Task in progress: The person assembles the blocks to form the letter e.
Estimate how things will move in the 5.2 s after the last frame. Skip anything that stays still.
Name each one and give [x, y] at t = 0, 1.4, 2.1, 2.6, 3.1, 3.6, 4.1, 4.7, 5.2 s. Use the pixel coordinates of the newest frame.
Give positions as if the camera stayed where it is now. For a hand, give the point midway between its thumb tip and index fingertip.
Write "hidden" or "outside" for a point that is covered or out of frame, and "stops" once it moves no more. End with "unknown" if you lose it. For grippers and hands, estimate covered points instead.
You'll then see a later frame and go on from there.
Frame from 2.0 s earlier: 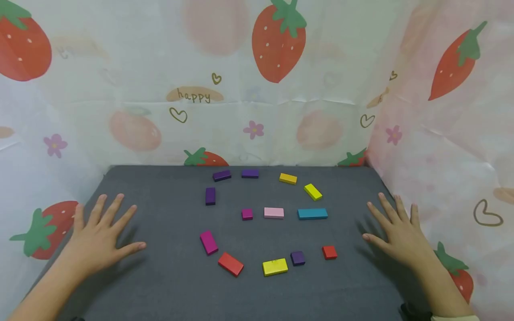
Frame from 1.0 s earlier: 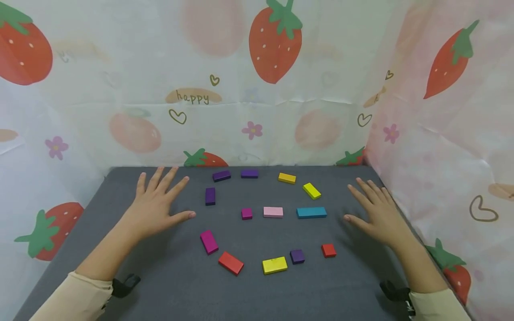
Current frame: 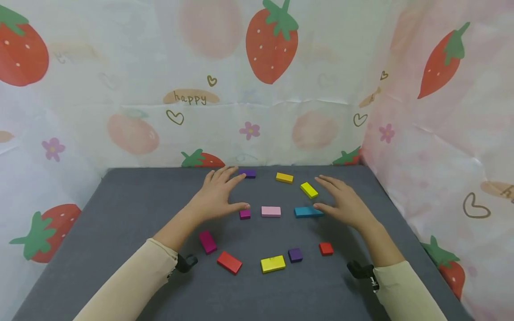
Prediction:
blue rectangular block: [308, 212] [307, 211] [307, 212] [302, 211] [292, 210] stops
left hand: [244, 188] [271, 203] [273, 208] [268, 209] stops
right hand: [307, 191] [294, 205] [294, 207] [289, 206] [280, 205] [277, 207] stops

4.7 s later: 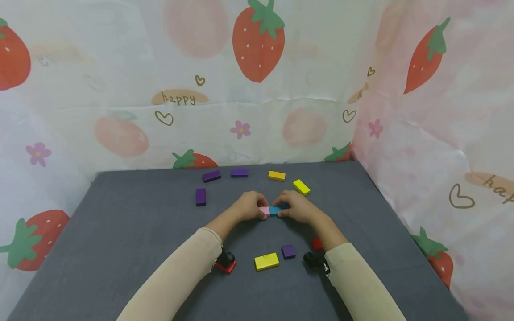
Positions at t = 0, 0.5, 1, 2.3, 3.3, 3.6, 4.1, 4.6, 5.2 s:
small lemon-yellow block: [301, 187] [301, 187] [301, 187] [301, 188] [300, 187] [300, 187] [292, 191] [290, 195] [290, 196]
right hand: [270, 207] [269, 207] [276, 200] [292, 182] [292, 182] [291, 183] [283, 186] [282, 190] [282, 191]

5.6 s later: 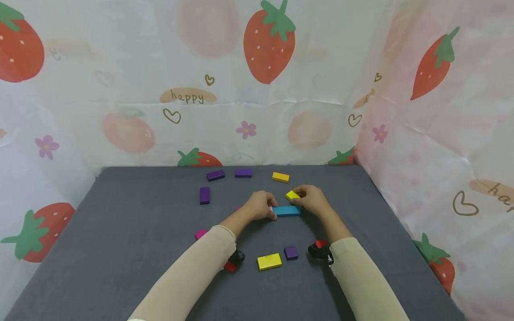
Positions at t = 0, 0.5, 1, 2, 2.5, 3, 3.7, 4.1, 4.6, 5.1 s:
golden-yellow block: [280, 177] [280, 177] [280, 177] [281, 178] [278, 180] [278, 187] stops
right hand: [286, 193] [285, 180] [278, 174] [275, 175] [273, 178] [273, 185] stops

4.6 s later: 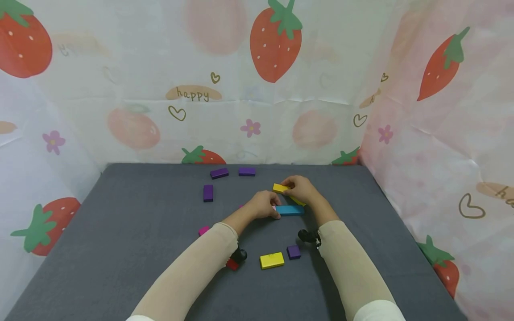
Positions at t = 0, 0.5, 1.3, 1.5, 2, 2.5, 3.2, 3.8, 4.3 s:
left hand: [275, 208] [275, 208] [275, 207] [275, 208] [275, 208] [276, 208] [276, 208] [263, 185] [244, 168]
right hand: [276, 186] [279, 184] [290, 199] stops

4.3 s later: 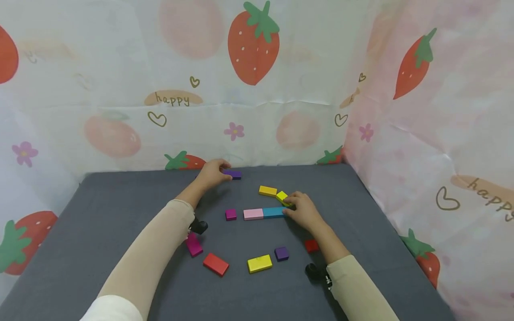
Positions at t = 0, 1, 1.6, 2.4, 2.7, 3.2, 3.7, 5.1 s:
violet rectangular block: [233, 175] [235, 177] [234, 175] [240, 182] [243, 186] [248, 190] stops
left hand: [229, 171] [230, 174] [229, 173] [235, 180] [239, 183] [242, 188] stops

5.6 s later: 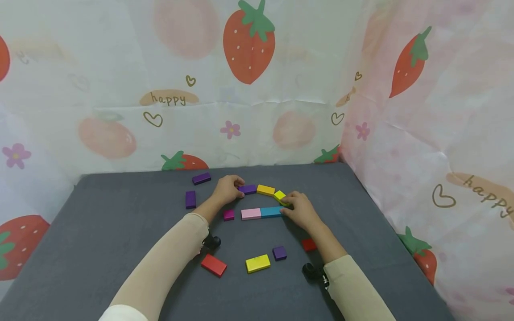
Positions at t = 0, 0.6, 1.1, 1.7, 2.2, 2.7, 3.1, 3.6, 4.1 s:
left hand: [241, 186] [240, 186] [226, 176] [201, 171] [201, 175] [200, 176] [201, 177] [200, 176] [204, 174]

